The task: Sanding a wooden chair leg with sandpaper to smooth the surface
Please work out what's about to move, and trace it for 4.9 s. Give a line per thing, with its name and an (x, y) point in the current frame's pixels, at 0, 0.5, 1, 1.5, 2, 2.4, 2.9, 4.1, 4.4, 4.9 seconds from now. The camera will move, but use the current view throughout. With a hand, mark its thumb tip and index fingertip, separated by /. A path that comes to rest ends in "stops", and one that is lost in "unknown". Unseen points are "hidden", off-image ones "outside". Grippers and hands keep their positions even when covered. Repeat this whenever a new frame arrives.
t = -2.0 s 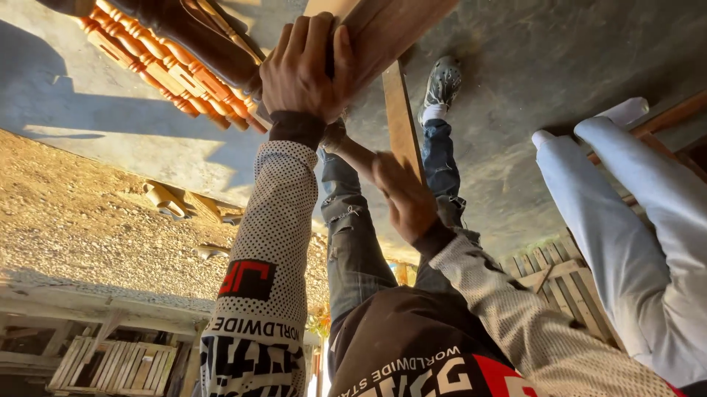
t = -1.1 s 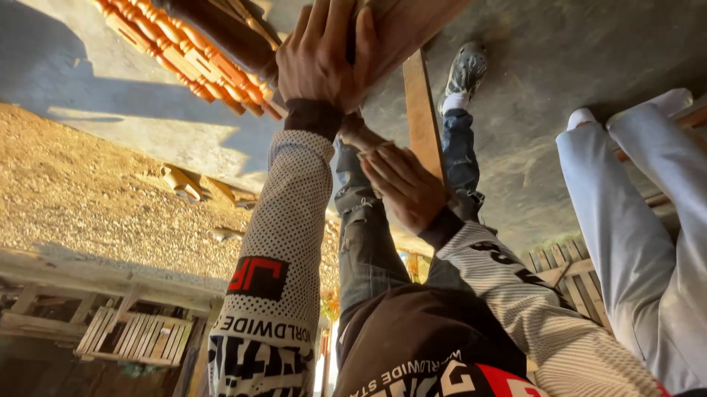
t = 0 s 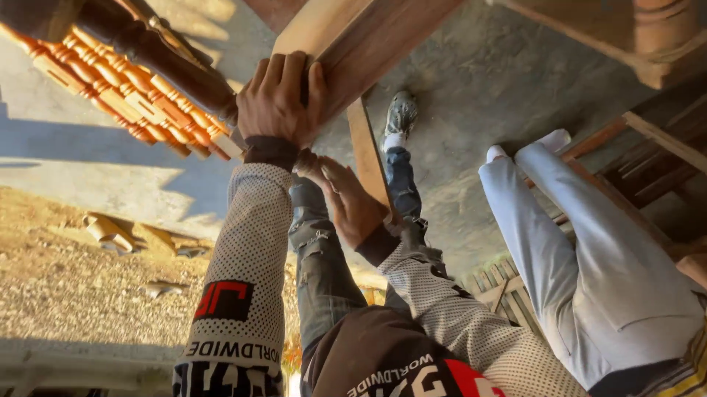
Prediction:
small folded piece of sandpaper: (346, 171) (363, 187) (369, 197) (356, 176) (341, 152) (342, 147) hidden (366, 128) (354, 144) (348, 141)
left hand: (311, 63)/(303, 63) (309, 57)/(299, 57) (301, 50)/(291, 51) (304, 61)/(294, 55) (307, 43)/(302, 37) (318, 42)/(310, 30) (321, 36)/(312, 25) (322, 23)/(311, 12) (322, 21)/(309, 8) (316, 37)/(303, 22)
right hand: (332, 186)/(322, 161) (357, 201)/(350, 178) (362, 201)/(358, 179) (326, 172)/(316, 152) (345, 172)/(336, 147) (339, 179)/(332, 153) (369, 193)/(370, 161) (365, 156)/(349, 133) (356, 168)/(340, 140) (321, 160)/(298, 127)

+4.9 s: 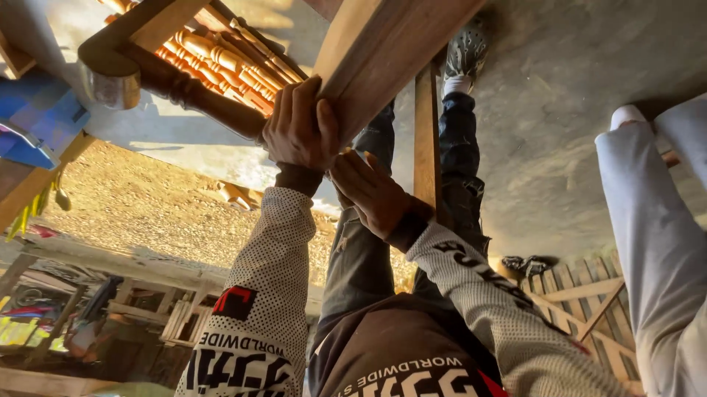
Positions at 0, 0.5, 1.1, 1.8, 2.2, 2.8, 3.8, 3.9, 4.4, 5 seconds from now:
small folded piece of sandpaper: (379, 173) (375, 168) (356, 161) (372, 164) (353, 152) (360, 155) (377, 165) (412, 177) (364, 157) (364, 149)
left hand: (326, 105)/(320, 85) (326, 97)/(316, 79) (326, 96)/(316, 78) (324, 91)/(318, 76) (322, 92)/(315, 77) (326, 94)/(317, 76) (329, 80)/(320, 62) (327, 78)/(319, 60) (321, 76)/(313, 60) (327, 80)/(320, 61)
right hand: (349, 197)/(326, 170) (376, 190)/(365, 166) (355, 197)/(347, 168) (369, 192)/(360, 169) (358, 169)/(350, 158) (366, 166)/(360, 157) (385, 170)/(381, 163) (407, 178)/(400, 172) (373, 164)/(364, 154) (375, 172)/(365, 162)

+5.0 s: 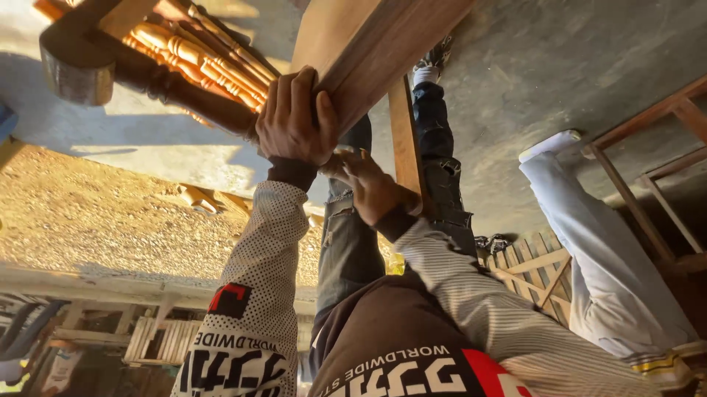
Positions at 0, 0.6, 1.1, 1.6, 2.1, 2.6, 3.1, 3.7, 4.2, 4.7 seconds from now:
small folded piece of sandpaper: (348, 156) (401, 179) hidden hidden hidden hidden hidden (373, 166) (382, 171) (392, 177)
left hand: (323, 92)/(313, 72) (325, 83)/(315, 60) (324, 82)/(315, 62) (326, 78)/(316, 58) (321, 72)/(309, 56) (326, 73)/(307, 59) (323, 71)/(304, 62) (317, 71)/(297, 62) (316, 73)/(295, 64) (308, 67)/(285, 54)
right hand: (359, 178)/(350, 169) (397, 194)/(393, 169) (363, 195)/(361, 162) (348, 182)/(350, 154) (383, 164)/(374, 159) (377, 162)/(376, 165) (357, 149)/(355, 156) (371, 169)/(370, 178) (350, 157)/(347, 158) (383, 180)/(378, 174)

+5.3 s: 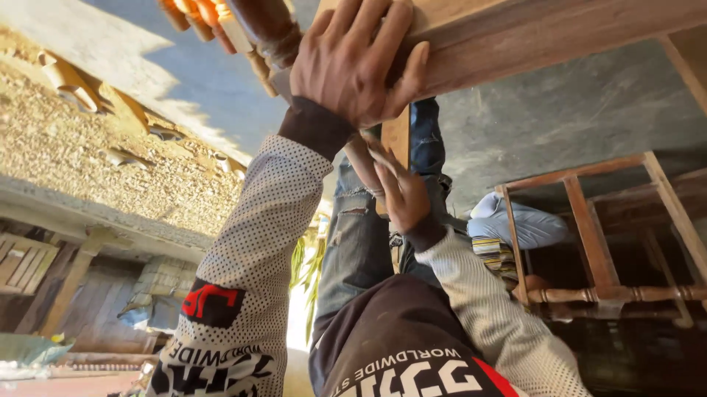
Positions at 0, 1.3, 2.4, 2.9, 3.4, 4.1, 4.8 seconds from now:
small folded piece of sandpaper: hidden hidden (351, 127) (373, 153) (393, 168) (389, 174) (400, 169)
left hand: (422, 39)/(405, 15) (435, 44)/(416, 19) (354, 145)/(352, 128) (370, 171)/(373, 142) (399, 191)/(388, 158) (397, 198)/(385, 172) (412, 193)/(391, 165)
right hand: (380, 170)/(372, 151) (397, 165)/(389, 173) unknown

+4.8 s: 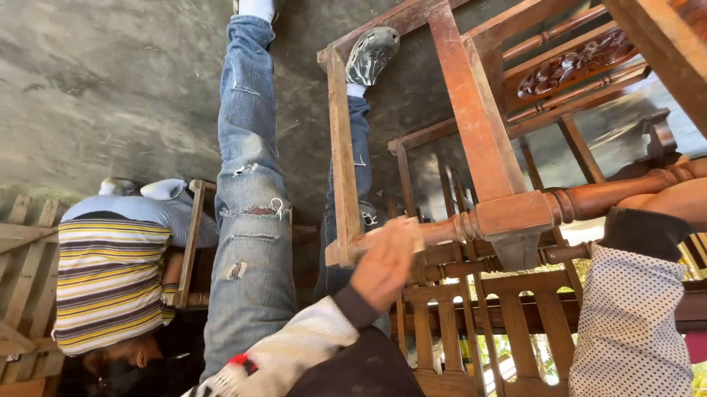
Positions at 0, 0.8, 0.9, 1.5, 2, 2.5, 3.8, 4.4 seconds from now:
small folded piece of sandpaper: (414, 235) (447, 225) (439, 223) (446, 225) (432, 229) (419, 233) (451, 225) (453, 224)
left hand: (404, 257)/(413, 227) (437, 242)/(445, 216) (422, 248)/(437, 220) (425, 247)/(440, 218) (394, 241)/(413, 224) (407, 236)/(420, 236) (435, 239)/(452, 220) (436, 245)/(449, 219)
right hand: (699, 182)/(689, 190) outside/(705, 175) outside outside/(694, 172) outside/(700, 191) outside/(692, 200) outside outside

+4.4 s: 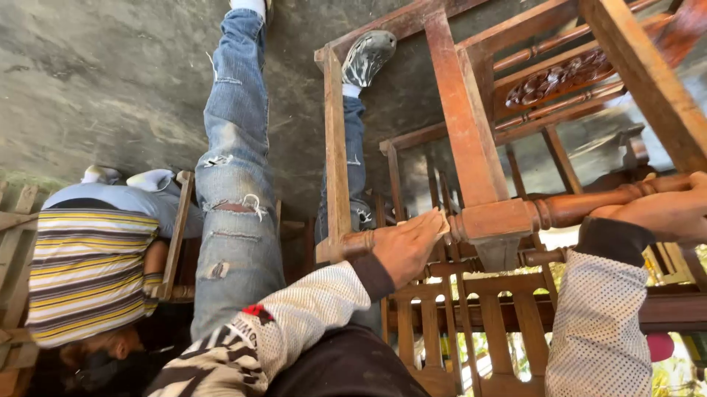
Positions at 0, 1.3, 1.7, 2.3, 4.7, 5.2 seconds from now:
small folded piece of sandpaper: (442, 224) (383, 223) (375, 221) (412, 210) (365, 206) (368, 205)
left hand: (424, 243)/(438, 219) (371, 245)/(389, 216) (359, 243)/(373, 214) (399, 213)/(408, 211) (363, 221)/(375, 203) (359, 226)/(369, 198)
right hand: (703, 181)/(695, 202) (659, 174)/(650, 181) (654, 158)/(641, 158) (664, 166)/(640, 166) unknown

